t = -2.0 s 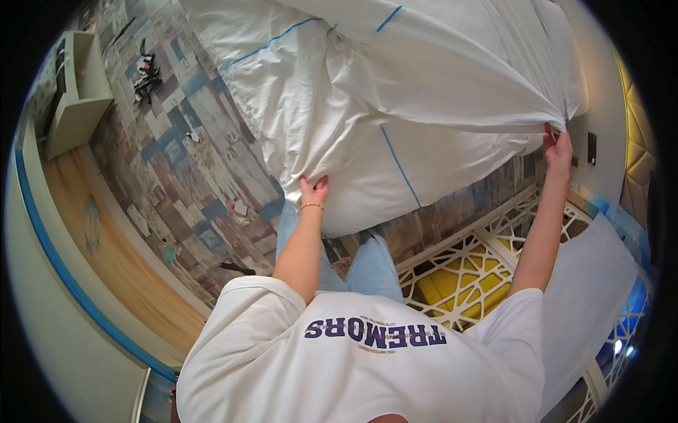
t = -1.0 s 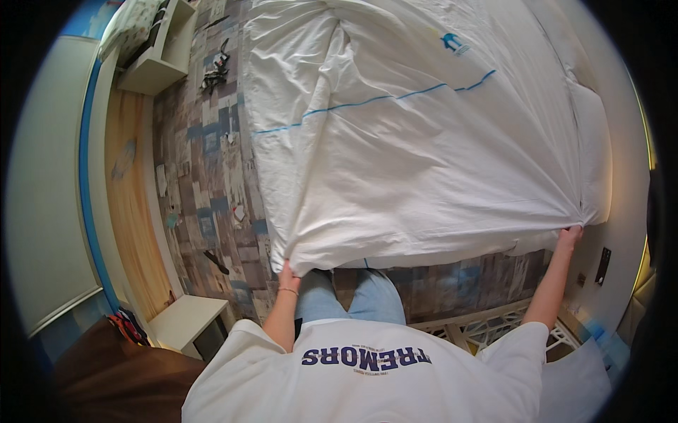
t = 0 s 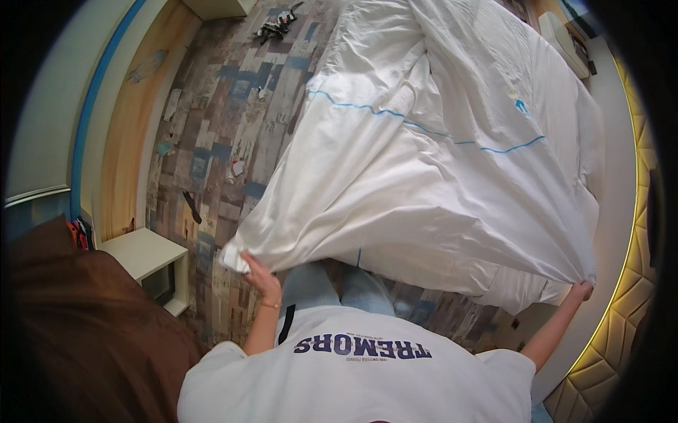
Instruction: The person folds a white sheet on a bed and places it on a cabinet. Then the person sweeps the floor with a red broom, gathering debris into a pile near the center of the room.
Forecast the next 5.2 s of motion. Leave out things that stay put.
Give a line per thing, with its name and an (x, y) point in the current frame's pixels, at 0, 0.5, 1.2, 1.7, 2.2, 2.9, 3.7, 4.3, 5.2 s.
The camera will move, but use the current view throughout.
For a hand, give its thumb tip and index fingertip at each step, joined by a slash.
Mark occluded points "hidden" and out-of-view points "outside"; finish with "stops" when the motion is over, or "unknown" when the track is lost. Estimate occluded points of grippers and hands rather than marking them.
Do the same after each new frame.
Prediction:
white sheet with blue stripe: (424, 159) (427, 168) (383, 161) (358, 161) (336, 176) (371, 168) (368, 173) (378, 170) (365, 167)
left hand: (246, 254)/(248, 252) (302, 200)/(298, 196) (318, 209)/(344, 212) (277, 239)/(281, 239) (255, 248)/(265, 237) (334, 285)/(342, 276) (310, 238)/(309, 243) (311, 236)/(308, 230) (269, 250)/(277, 255)
right hand: (587, 282)/(587, 281) (590, 303)/(592, 295) (320, 322)/(316, 326) (256, 294)/(251, 289) (302, 228)/(299, 218) (415, 274)/(425, 270) (441, 295)/(444, 295) (445, 305)/(447, 298) (452, 283)/(447, 273)

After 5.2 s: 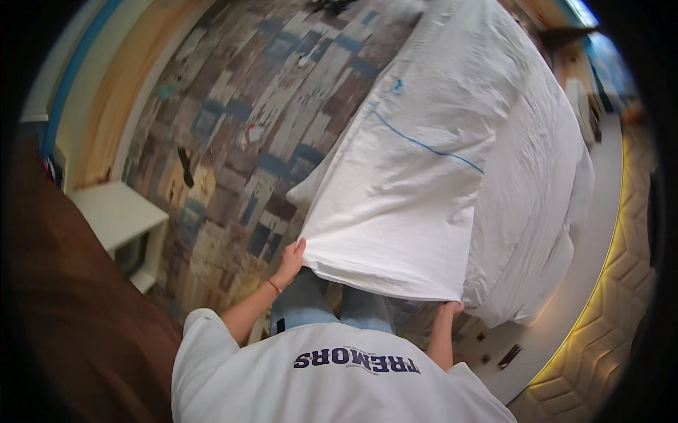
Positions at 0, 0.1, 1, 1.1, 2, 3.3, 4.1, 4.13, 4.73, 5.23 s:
white sheet with blue stripe: (418, 174) (415, 171) (469, 197) (446, 170) (420, 174) (458, 211) (422, 157) (430, 154) (464, 237) (405, 223)
left hand: (303, 239)/(306, 246) (297, 233)/(303, 241) (299, 184)/(309, 204) (284, 204)/(278, 211) (275, 230)/(272, 235) (312, 197)/(316, 184) (298, 197)/(305, 190) (306, 179)/(313, 174) (261, 289)/(270, 265) (258, 326)/(265, 324)
right hand: (462, 295)/(458, 286) (459, 293)/(457, 287) (491, 316)/(486, 322) (458, 313)/(457, 317) (419, 323)/(420, 324) (490, 313)/(492, 304) (439, 257)/(420, 249) (453, 256)/(437, 246) (492, 353)/(488, 344) (405, 362)/(398, 362)

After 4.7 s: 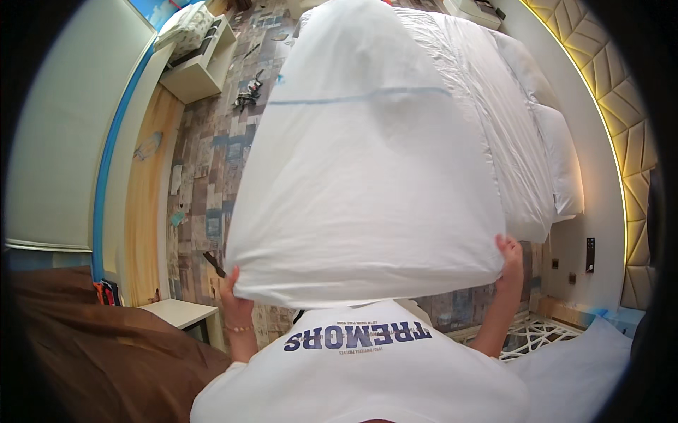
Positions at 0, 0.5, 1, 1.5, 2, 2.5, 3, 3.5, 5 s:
white sheet with blue stripe: (366, 164) (369, 203) (368, 200) (368, 150) (368, 166) (370, 164) (369, 176) (369, 183) (366, 138)
left hand: (234, 269)/(240, 256) (281, 335)/(291, 335) (264, 252)/(274, 250) (280, 138)/(272, 146) (312, 212)/(294, 214) (299, 216)/(295, 219) (302, 222)/(295, 231) (301, 220)/(301, 232) (285, 121)/(289, 133)
right hand: (500, 237)/(492, 234) (454, 322)/(449, 326) (478, 242)/(467, 244) (445, 125)/(441, 135) (428, 208)/(440, 218) (441, 209)/(444, 212) (437, 225)/(437, 227) (440, 226)/(443, 232) (449, 111)/(456, 119)

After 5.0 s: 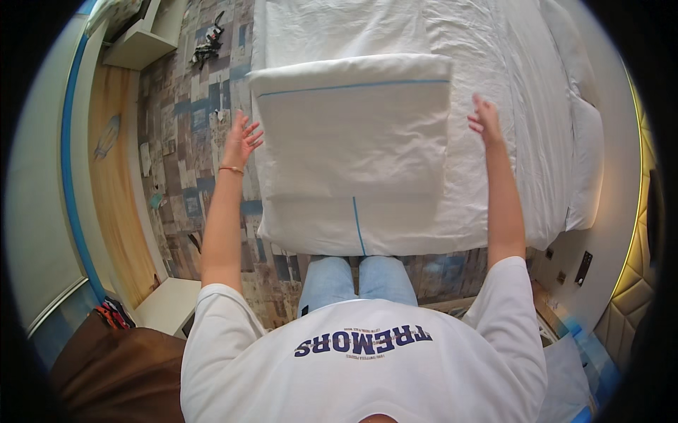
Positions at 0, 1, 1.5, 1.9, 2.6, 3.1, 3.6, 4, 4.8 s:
white sheet with blue stripe: (355, 122) (360, 177) (354, 157) (347, 112) (347, 119) (349, 138) (356, 207) (360, 156) (363, 123)
left hand: (241, 113)/(252, 120) (282, 257)/(288, 258) (224, 184)/(242, 179) (241, 135)/(241, 137) (278, 179)/(274, 183) (278, 187)/(270, 189) (258, 267)/(268, 264) (230, 158)/(245, 153) (290, 141)/(284, 154)
right hand: (475, 96)/(479, 102) (449, 244)/(445, 248) (490, 146)/(482, 144) (460, 101)/(460, 105) (445, 173)/(448, 177) (430, 183)/(438, 192) (466, 257)/(464, 245) (497, 164)/(486, 159) (437, 135)/(433, 148)

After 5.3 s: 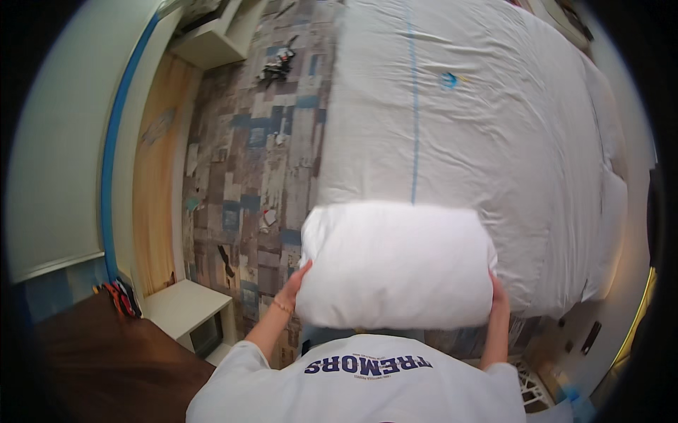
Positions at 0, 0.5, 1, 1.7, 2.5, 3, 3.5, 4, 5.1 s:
white sheet with blue stripe: (396, 264) (269, 272) (234, 215) (240, 50) outside outside outside outside outside
left hand: (310, 260)/(329, 264) (209, 273)/(227, 270) (183, 231)/(199, 225) (189, 82)/(204, 78) outside outside (160, 1)/(164, 8) (172, 23)/(181, 25) (178, 6)/(173, 10)
right hand: (487, 265)/(472, 265) (375, 261)/(367, 260) (325, 175)/(324, 183) (310, 10)/(313, 22) outside outside outside outside outside

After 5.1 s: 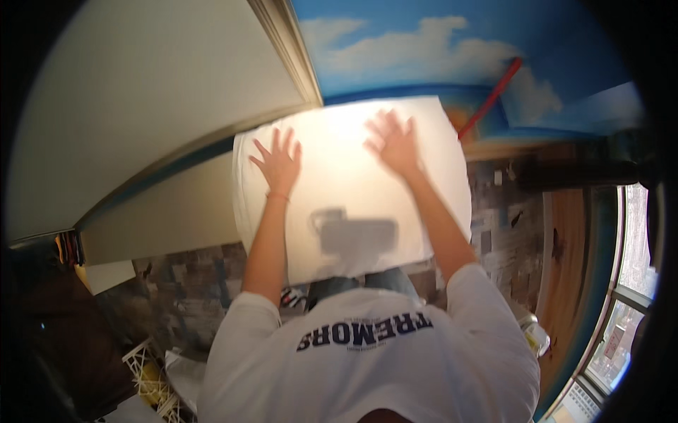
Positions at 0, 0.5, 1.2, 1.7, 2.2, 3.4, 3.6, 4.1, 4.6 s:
red broom: (487, 104) (487, 104) (487, 104) (488, 121) (488, 131) (334, 419) (301, 397) (284, 383) (271, 376)
left hand: (299, 146)/(291, 131) (282, 184)/(271, 165) (239, 140)/(244, 144) (366, 209)/(354, 181) (375, 216)/(364, 189) (385, 401)/(378, 408) (353, 377)/(350, 385) (325, 389)/(323, 396) (304, 383)/(301, 390)
right hand: (370, 143)/(372, 122) (432, 189)/(441, 169) (412, 217)/(421, 197) (466, 119)/(482, 118) (468, 112)/(469, 121) (347, 357)/(351, 352) (317, 344)/(316, 342) (328, 339)/(329, 337) (320, 333)/(320, 329)

